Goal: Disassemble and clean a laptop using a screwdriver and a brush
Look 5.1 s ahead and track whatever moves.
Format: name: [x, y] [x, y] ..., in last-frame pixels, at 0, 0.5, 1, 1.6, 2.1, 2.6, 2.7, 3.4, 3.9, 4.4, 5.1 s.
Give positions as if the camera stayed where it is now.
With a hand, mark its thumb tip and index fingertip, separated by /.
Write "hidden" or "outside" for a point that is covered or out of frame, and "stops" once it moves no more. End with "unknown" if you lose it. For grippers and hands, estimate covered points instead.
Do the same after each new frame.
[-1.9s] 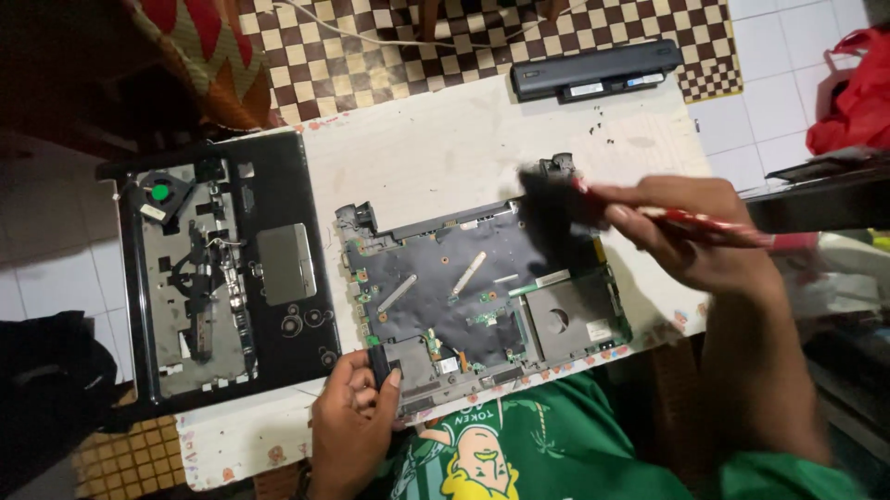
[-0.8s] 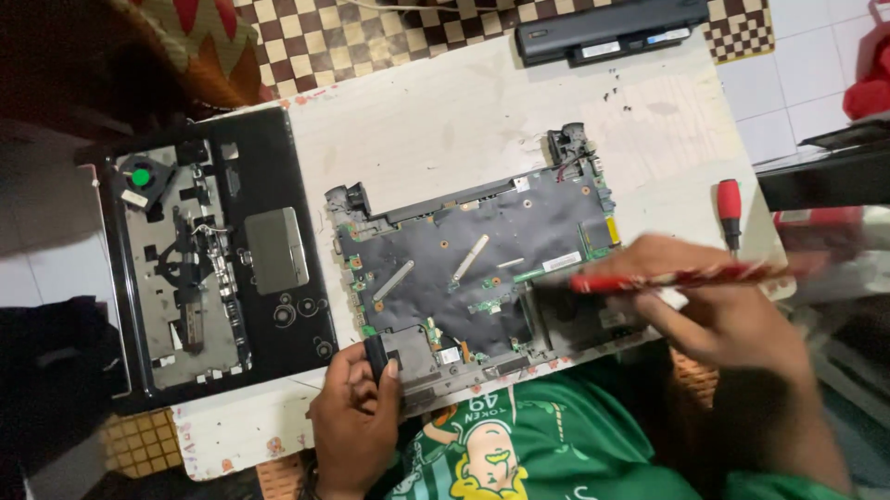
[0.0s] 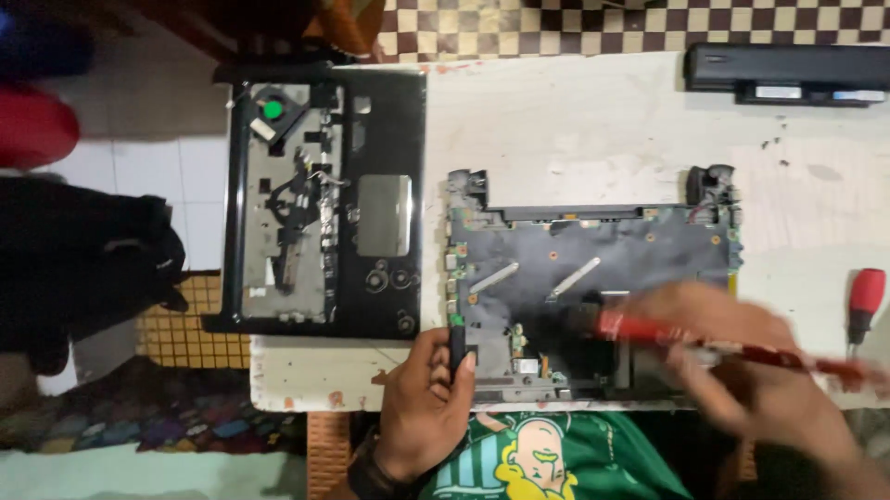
red-handled paintbrush: [688, 339] [560, 219] [511, 154] [487, 263] [526, 266] [465, 250] [451, 320] [442, 315] [513, 354] [552, 401] [536, 356]
left hand: [472, 358]/[459, 347] [473, 364]/[463, 347] [473, 365]/[460, 344] [475, 365]/[456, 358] [476, 368]/[455, 340] [487, 387]/[459, 348] [488, 389]/[454, 344] [490, 388]/[432, 331] [481, 393]/[456, 343] [459, 417]/[455, 347] [454, 385]/[459, 351]
right hand: [664, 342]/[624, 327] [533, 248]/[542, 254] [491, 196]/[482, 189] [467, 301]/[473, 301] [500, 289]/[484, 258] [484, 270]/[448, 200] [483, 323]/[453, 303] [461, 358]/[464, 362] [504, 389]/[506, 386] [551, 402]/[525, 391] [553, 355]/[509, 309]

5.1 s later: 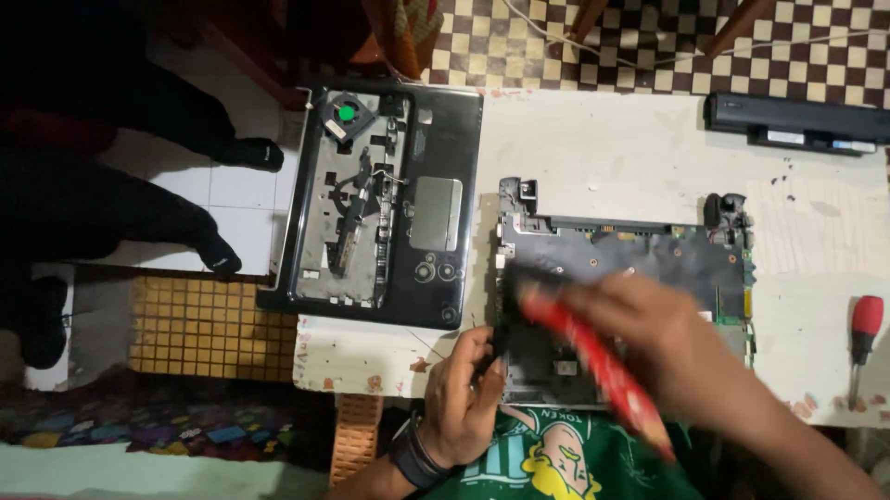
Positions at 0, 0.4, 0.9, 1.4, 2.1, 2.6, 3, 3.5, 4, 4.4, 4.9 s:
red-handled paintbrush: [578, 337] [612, 407] [647, 407] [640, 407] [705, 366] [774, 412] [776, 408] [826, 409] [824, 386] [830, 401] [859, 340]
right hand: [592, 340]/[557, 292] [589, 412]/[565, 390] [638, 420]/[599, 378] [603, 435]/[560, 373] [701, 365]/[669, 323] [739, 450]/[712, 420] [711, 424]/[695, 394] [740, 397]/[731, 352] [736, 367]/[738, 317] [754, 382]/[748, 331] [794, 330]/[789, 283]

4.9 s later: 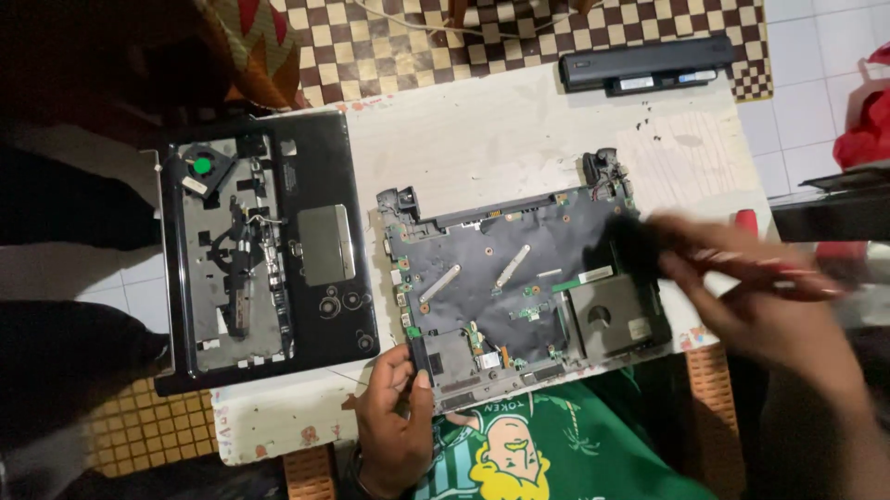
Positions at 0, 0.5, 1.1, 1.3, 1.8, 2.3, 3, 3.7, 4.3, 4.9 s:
red-handled paintbrush: [723, 264] [762, 150] [716, 126] [690, 109] [741, 99] [719, 120] [735, 107] [773, 133] [661, 160] [708, 159]
right hand: [671, 269]/[656, 226] [698, 148]/[706, 109] [683, 131]/[667, 125] [651, 129]/[641, 104] [696, 107]/[689, 84] [688, 137]/[669, 137] [694, 120]/[686, 104] [735, 114]/[751, 72] [638, 171]/[631, 152] [668, 172]/[663, 152]

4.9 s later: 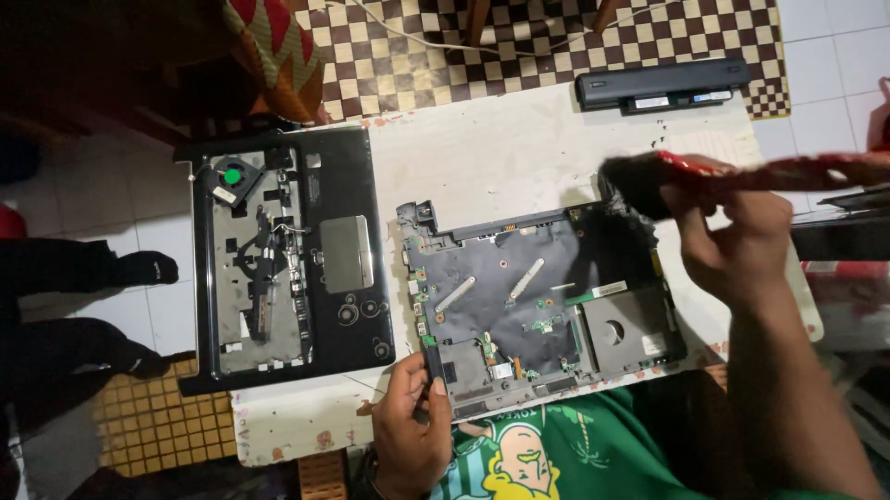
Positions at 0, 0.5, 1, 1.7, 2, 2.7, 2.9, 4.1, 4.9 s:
red-handled paintbrush: [723, 179] [717, 159] [719, 162] [719, 151] [724, 156] [738, 166] [715, 152] [771, 255] [716, 375]
right hand: [683, 191]/[678, 171] [660, 149]/[668, 134] [669, 167]/[675, 153] [671, 159]/[673, 180] [675, 162]/[677, 177] [688, 181]/[690, 154] [675, 164]/[682, 134] [706, 265]/[697, 221] [668, 392]/[623, 340]

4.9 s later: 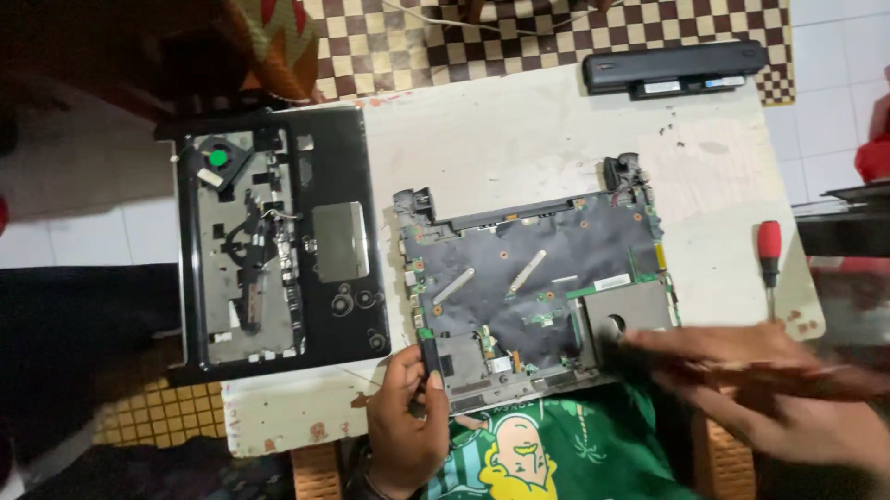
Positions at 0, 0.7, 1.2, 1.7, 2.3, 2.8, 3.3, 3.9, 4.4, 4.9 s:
red-handled paintbrush: [723, 372] [682, 351] [557, 423] [542, 467] [522, 445] [528, 470] [555, 399] [508, 339] [492, 285] [457, 170]
right hand: [672, 388]/[628, 334] [653, 348]/[608, 305] [555, 408]/[500, 381] [579, 465]/[490, 458] [526, 439]/[465, 413] [554, 480]/[478, 478] [554, 428]/[484, 390] [492, 326]/[453, 325] [479, 331]/[457, 317] [434, 203]/[428, 187]

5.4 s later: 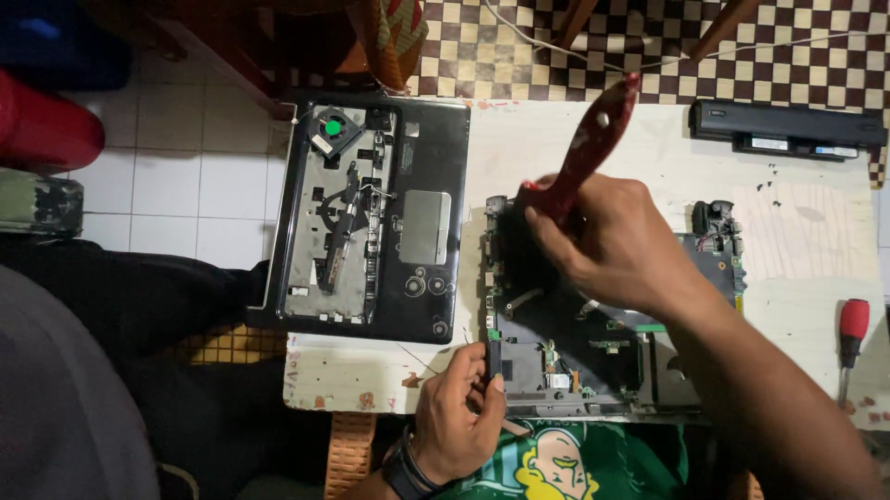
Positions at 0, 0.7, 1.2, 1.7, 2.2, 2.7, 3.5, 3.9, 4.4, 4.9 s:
red-handled paintbrush: [563, 192] [552, 217] [579, 220] [599, 231] [624, 226] [595, 234] [611, 243] [607, 299] [627, 350] [665, 445]
right hand: [535, 219]/[529, 206] [541, 257]/[523, 234] [553, 266]/[542, 263] [547, 235]/[537, 195] [552, 215]/[553, 175] [543, 237]/[519, 191] [550, 250]/[534, 183] [566, 319]/[543, 299] [590, 342]/[567, 296] [665, 439]/[596, 406]

